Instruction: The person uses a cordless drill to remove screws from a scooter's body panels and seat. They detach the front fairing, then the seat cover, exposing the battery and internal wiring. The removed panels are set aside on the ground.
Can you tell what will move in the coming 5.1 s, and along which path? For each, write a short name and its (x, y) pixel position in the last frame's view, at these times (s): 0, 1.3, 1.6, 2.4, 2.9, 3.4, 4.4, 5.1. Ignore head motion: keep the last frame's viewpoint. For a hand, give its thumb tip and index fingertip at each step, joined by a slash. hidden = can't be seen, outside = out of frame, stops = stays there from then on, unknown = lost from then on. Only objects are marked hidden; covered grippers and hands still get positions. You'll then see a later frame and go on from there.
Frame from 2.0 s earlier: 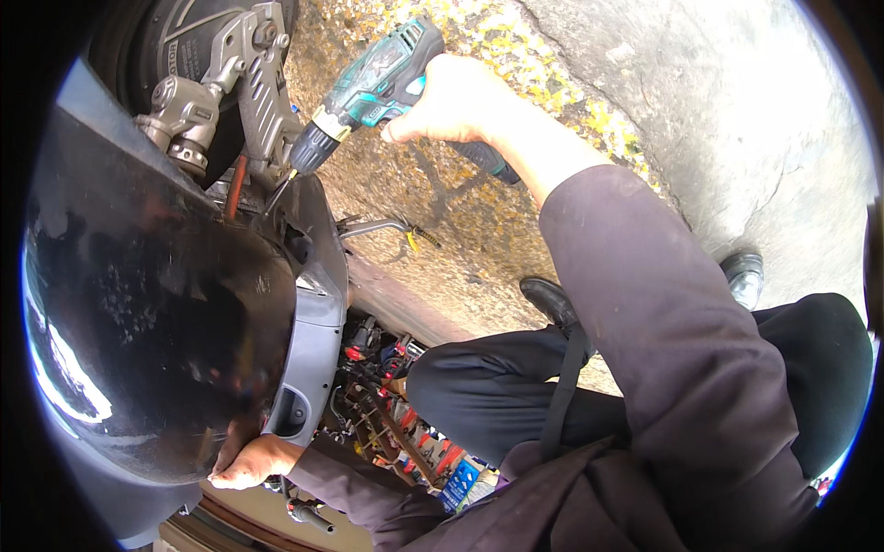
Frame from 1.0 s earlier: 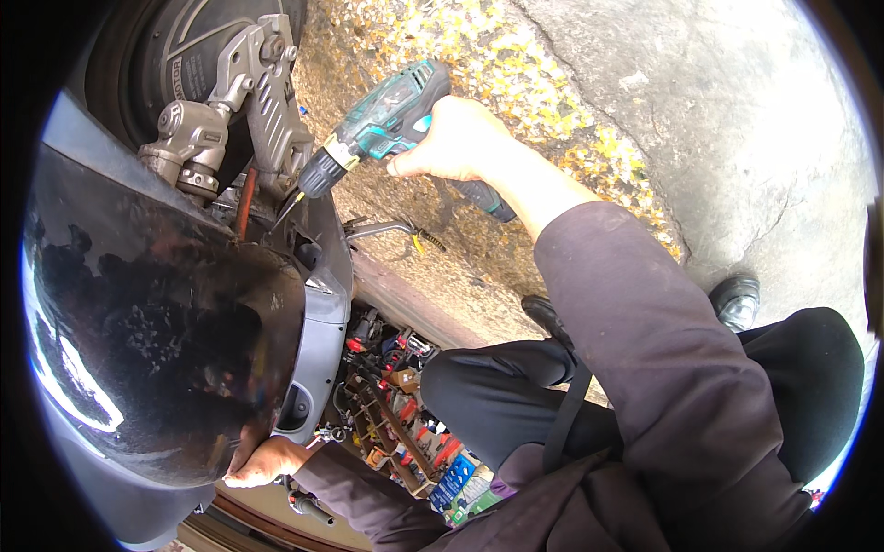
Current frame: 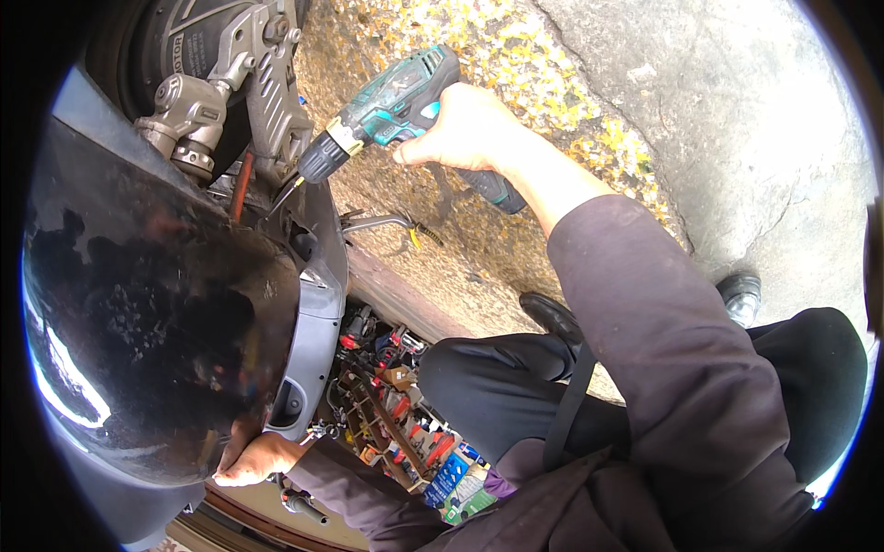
teal and black cordless drill: (396, 99) (410, 84) (459, 66) (446, 212) (522, 167) (561, 187) (558, 175) (551, 198)
left hand: (213, 479)/(212, 434) (210, 468)/(219, 442) (203, 461)/(204, 421) (354, 286)/(362, 280) (347, 251)/(347, 231) (336, 199)/(303, 180) (365, 236)/(370, 226) (364, 239)/(369, 230)
right hand: (407, 159)/(439, 139) (416, 140)/(448, 120) (459, 133)/(498, 96) (458, 258)/(460, 210) (519, 206)/(546, 180) (562, 227)/(589, 212) (572, 213)/(600, 182) (563, 222)/(568, 211)

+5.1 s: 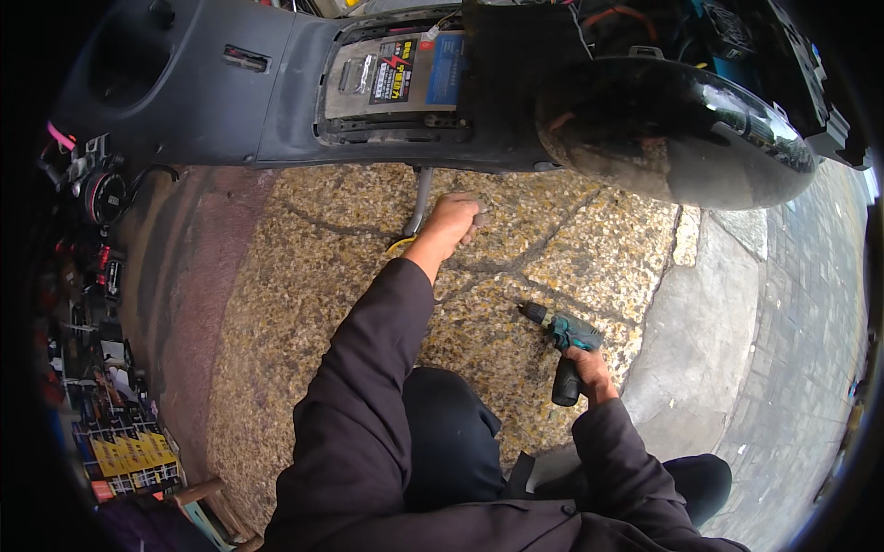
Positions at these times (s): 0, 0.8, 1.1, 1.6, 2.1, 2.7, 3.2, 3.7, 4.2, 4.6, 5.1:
teal and black cordless drill: (572, 335) (419, 204) (412, 195) (420, 194) (431, 135) (396, 170) (442, 199) (475, 193) (340, 177) (327, 188) (317, 182)
left hand: (475, 203)/(483, 206) (424, 158)/(434, 159) (430, 166)/(440, 172) (433, 153)/(443, 157) (433, 150)/(442, 154) (426, 169)/(437, 178) (436, 149)/(426, 155) (440, 146)/(430, 151) (332, 174)/(349, 173) (337, 163)/(346, 172) (332, 169)/(342, 175)
right hand: (565, 353)/(564, 351) (442, 255)/(459, 207) (428, 244)/(448, 205) (417, 237)/(449, 209) (419, 167)/(440, 160) (397, 212)/(435, 186) (436, 247)/(465, 208) (445, 237)/(477, 208) (361, 210)/(373, 177) (351, 219)/(362, 189) (339, 215)/(354, 188)

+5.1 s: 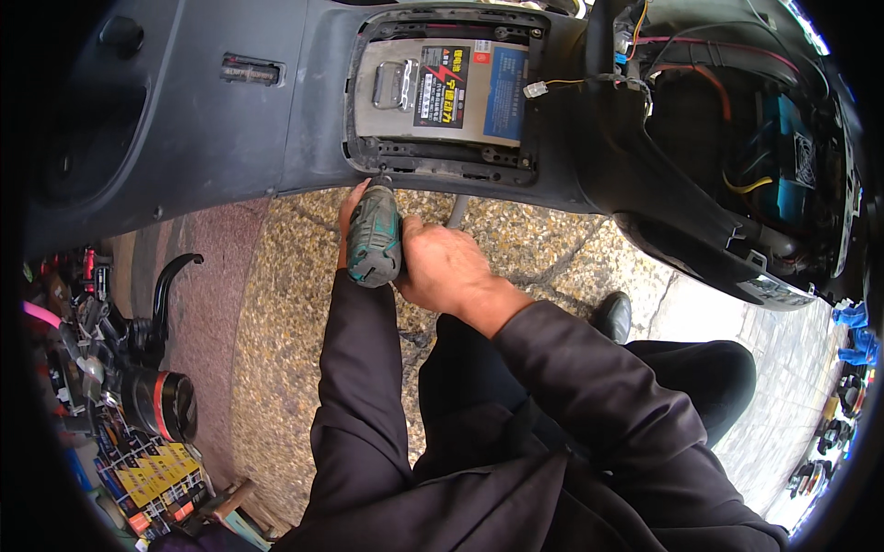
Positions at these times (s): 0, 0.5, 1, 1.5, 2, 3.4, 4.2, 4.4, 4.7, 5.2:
teal and black cordless drill: (374, 236) (346, 168) (342, 180) (328, 216) (340, 213) (345, 214) (352, 212) (351, 214) stops
left hand: (362, 187)/(374, 194) (364, 191)/(373, 183) (355, 188)/(371, 182) (327, 219)/(359, 191) (349, 192)/(372, 184) (369, 171)/(377, 176) (379, 178)/(384, 173) (378, 178)/(384, 177) (375, 177)/(381, 181) (371, 165)/(379, 180)
right hand: (407, 275)/(419, 242) (362, 212)/(381, 200) (359, 228)/(374, 218) (349, 259)/(374, 233) (365, 252)/(385, 228) (369, 252)/(387, 233) (375, 250)/(391, 227) (375, 251)/(390, 228) (378, 258)/(394, 237) (379, 259)/(392, 237)

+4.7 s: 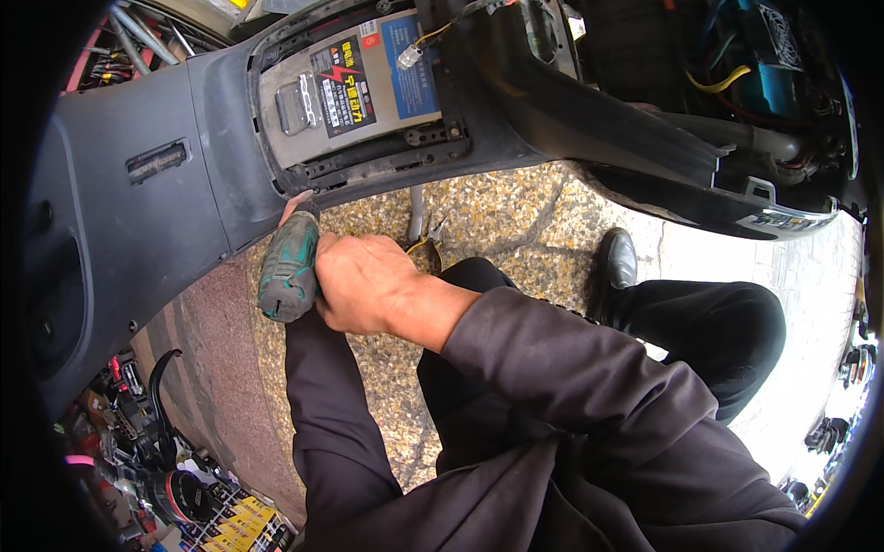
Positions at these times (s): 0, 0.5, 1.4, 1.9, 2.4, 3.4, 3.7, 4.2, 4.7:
teal and black cordless drill: (289, 266) (291, 265) (301, 263) (291, 251) (292, 252) (329, 286) (387, 307) (484, 288) (512, 288)
left hand: (312, 203)/(322, 203) (305, 194)/(319, 204) (317, 213)/(316, 184) (315, 205)/(319, 187) (318, 204)/(320, 192) (321, 216)/(320, 215) (325, 215)/(333, 227) (334, 185)/(348, 199) (333, 227)/(340, 221)
right hand: (328, 293)/(338, 264) (330, 293)/(337, 265) (341, 287)/(350, 259) (326, 280)/(337, 257) (322, 283)/(339, 254) (370, 322)/(385, 282) (422, 349)/(433, 306) (492, 340)/(491, 303) (528, 343)/(516, 320)

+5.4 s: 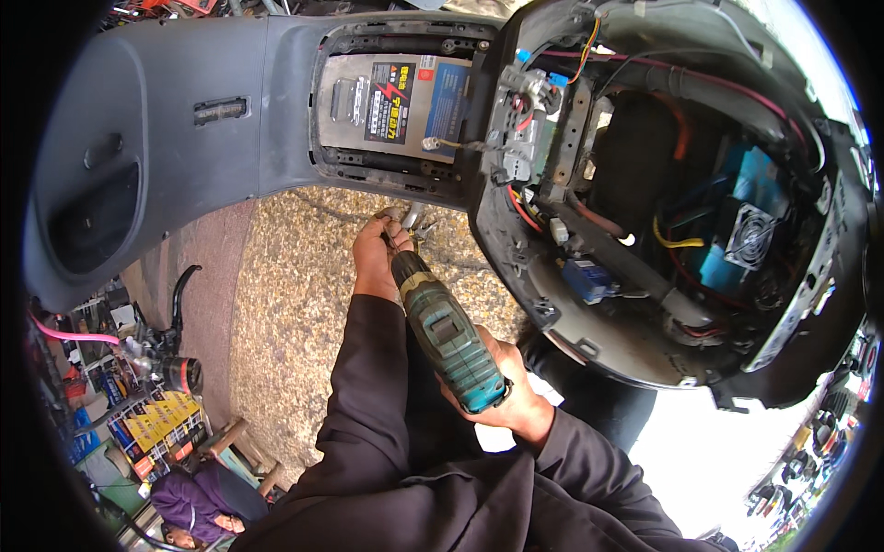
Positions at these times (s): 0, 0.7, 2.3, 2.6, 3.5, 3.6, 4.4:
teal and black cordless drill: (447, 335) (476, 209) (444, 48) (444, 50) (459, 57) (460, 54) (332, 44)
left hand: (382, 216)/(391, 212) (414, 92)/(441, 104) (456, 51)/(466, 59) (453, 48)/(463, 57) (456, 40)/(474, 51) (457, 40)/(476, 50) (354, 43)/(373, 50)
right hand: (440, 377)/(444, 347) (441, 305)/(458, 252) (403, 62)/(435, 61) (396, 61)/(436, 67) (400, 78)/(411, 74) (399, 73)/(406, 70) (330, 68)/(361, 51)

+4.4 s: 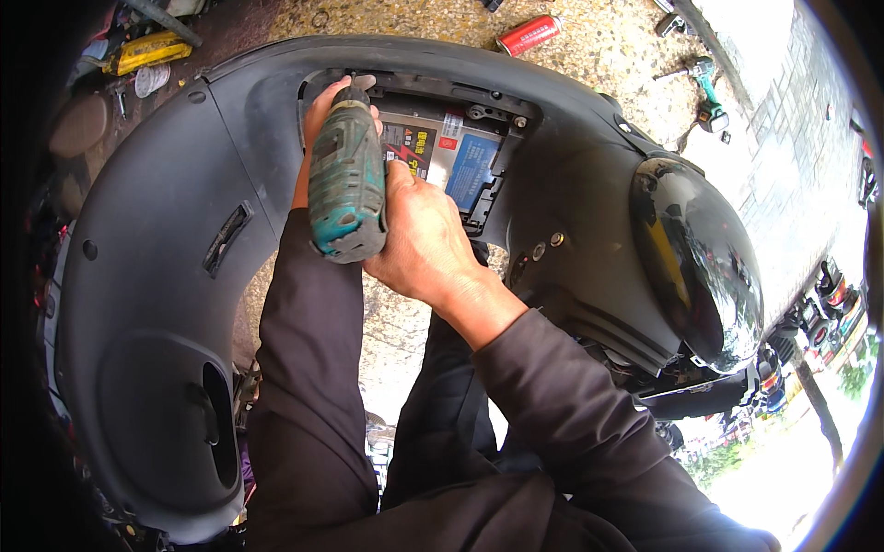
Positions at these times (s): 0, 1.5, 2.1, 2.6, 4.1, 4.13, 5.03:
teal and black cordless drill: (347, 177) (345, 179) (313, 174) (313, 171) (459, 229) (463, 228) (491, 208)
left hand: (342, 78)/(368, 81) (346, 77)/(364, 78) (340, 77)/(361, 81) (346, 73)/(364, 77) (441, 110)/(455, 115) (450, 109)/(459, 110) (475, 102)/(485, 104)
right hand: (369, 236)/(390, 191) (371, 234)/(394, 187) (351, 227)/(376, 186) (344, 224)/(375, 187) (433, 287)/(475, 238) (438, 282)/(481, 236) (458, 253)/(490, 219)

